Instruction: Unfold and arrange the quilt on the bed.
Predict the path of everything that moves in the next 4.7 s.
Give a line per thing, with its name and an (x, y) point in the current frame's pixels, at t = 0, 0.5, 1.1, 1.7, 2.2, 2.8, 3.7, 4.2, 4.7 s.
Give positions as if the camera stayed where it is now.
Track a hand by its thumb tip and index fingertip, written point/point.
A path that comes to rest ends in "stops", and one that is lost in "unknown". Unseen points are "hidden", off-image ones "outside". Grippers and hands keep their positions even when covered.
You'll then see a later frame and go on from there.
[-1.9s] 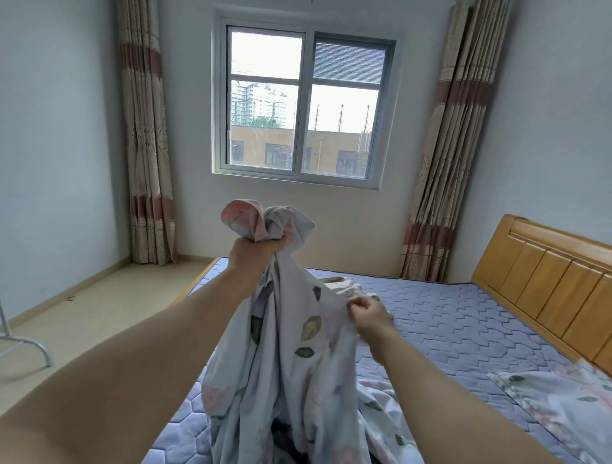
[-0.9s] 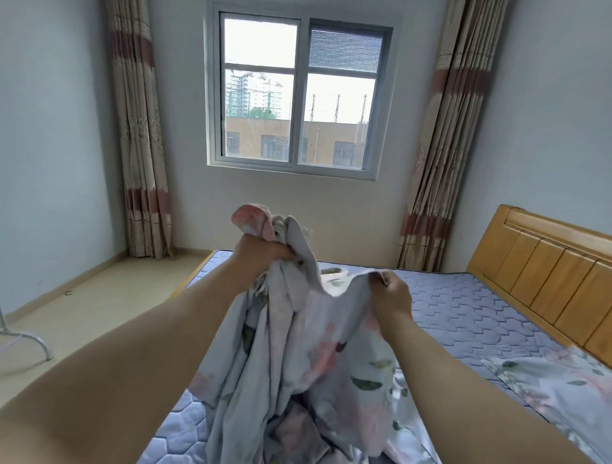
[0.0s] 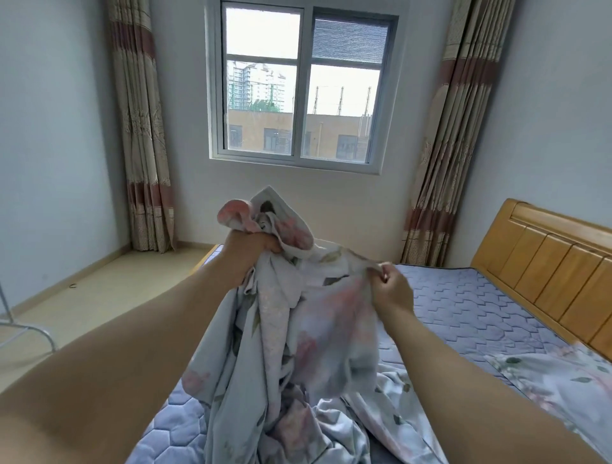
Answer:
pale floral quilt cover: (296, 364) (297, 368) (297, 369) (301, 392) (451, 393) outside outside (609, 406) (609, 406)
left hand: (286, 248)/(284, 234) (301, 238)/(305, 246) (322, 251)/(317, 244) (280, 286)/(284, 301) (380, 249)/(398, 254) outside outside (604, 373)/(603, 375) outside
right hand: (371, 265)/(372, 279) (315, 288)/(317, 286) (313, 271)/(314, 269) (370, 291)/(380, 291) (526, 311)/(533, 315) outside outside outside outside

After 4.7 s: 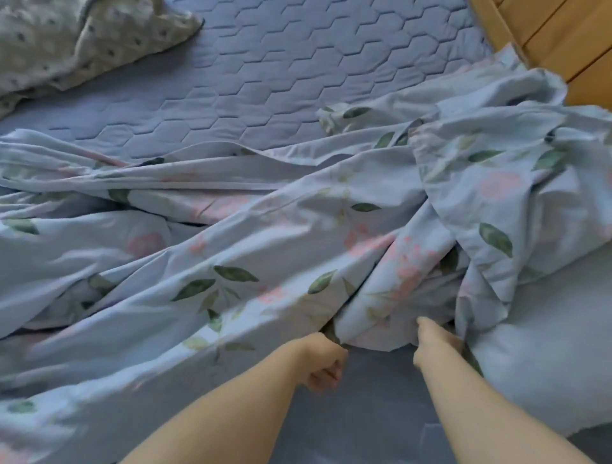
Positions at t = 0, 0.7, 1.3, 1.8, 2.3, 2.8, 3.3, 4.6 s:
pale floral quilt cover: (277, 244) (275, 234) (176, 377) outside outside outside hidden outside
left hand: (344, 353)/(340, 368) (293, 273)/(299, 259) outside/(493, 389) unknown
right hand: (419, 321)/(441, 339) (446, 303)/(437, 310) outside unknown

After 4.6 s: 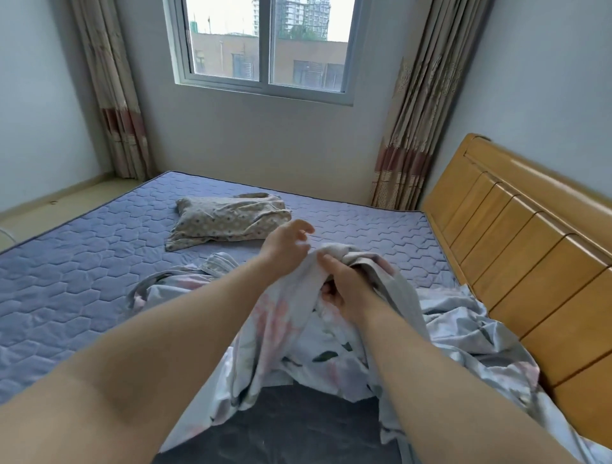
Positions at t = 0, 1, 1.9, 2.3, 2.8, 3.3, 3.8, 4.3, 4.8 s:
pale floral quilt cover: (306, 335) (304, 321) (297, 329) (299, 327) (285, 329) (295, 316) (267, 317) (282, 321) (261, 336)
left hand: (303, 241)/(312, 233) (254, 232)/(256, 216) (249, 249)/(244, 236) (218, 279)/(231, 283) (226, 237)/(227, 228) (209, 267)/(222, 266) (204, 195)/(211, 194) (152, 246)/(166, 237) (66, 201)/(39, 205)
right hand: (320, 254)/(317, 264) (303, 219)/(292, 236) (266, 260)/(257, 268) (274, 228)/(265, 227) (243, 250)/(245, 256) (257, 212)/(240, 207) (199, 240)/(212, 237) (165, 169)/(151, 166) outside/(45, 240)

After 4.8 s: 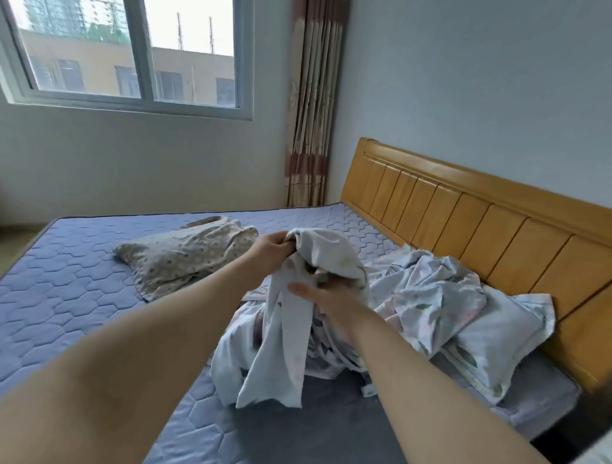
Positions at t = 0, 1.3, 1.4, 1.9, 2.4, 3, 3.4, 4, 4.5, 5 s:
pale floral quilt cover: (330, 330) (291, 341) (276, 343) (268, 367) (281, 373) (281, 373) (281, 373) (264, 363) (271, 360) (268, 356)
left hand: (296, 242)/(301, 248) outside outside outside outside (36, 420)/(53, 423) (145, 404)/(156, 400) (194, 364)/(188, 355) (221, 344)/(213, 330) (214, 349)/(210, 355)
right hand: (285, 282)/(292, 281) outside outside outside outside (74, 463)/outside (191, 431)/(187, 435) (233, 376)/(245, 366) (236, 368)/(244, 364) (236, 349)/(234, 342)

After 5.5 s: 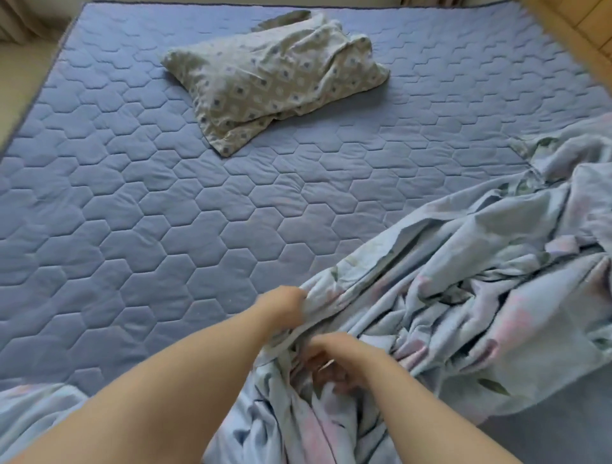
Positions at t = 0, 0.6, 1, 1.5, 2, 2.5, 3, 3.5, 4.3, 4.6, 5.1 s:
pale floral quilt cover: (421, 316) (467, 275) outside outside outside outside outside outside outside outside hidden
left hand: (302, 312)/(300, 300) (285, 253)/(308, 233) (325, 401)/(349, 280) unknown
right hand: (306, 354)/(307, 361) (354, 229)/(326, 212) unknown

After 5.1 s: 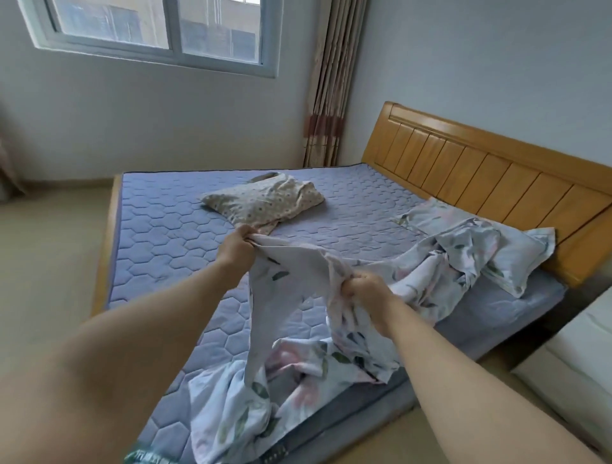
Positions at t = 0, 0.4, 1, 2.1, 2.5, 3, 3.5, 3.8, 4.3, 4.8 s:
pale floral quilt cover: (349, 320) (133, 348) (4, 238) (109, 119) (117, 102) (130, 105) (113, 96) (100, 89) (103, 91) (114, 101)
left hand: (241, 245)/(259, 239) (160, 276)/(159, 263) (27, 193)/(30, 200) (119, 128)/(132, 121) (122, 83)/(121, 78) (143, 101)/(150, 104) (123, 107)/(126, 115) (110, 103)/(112, 111) (101, 109)/(103, 115) (121, 114)/(124, 119)
right hand: (337, 287)/(330, 285) (149, 285)/(146, 282) (41, 213)/(33, 214) (119, 102)/(106, 96) (139, 97)/(129, 96) (149, 116)/(143, 111) (110, 118)/(103, 117) (96, 115)/(84, 107) (88, 119)/(91, 124) (105, 114)/(104, 116)

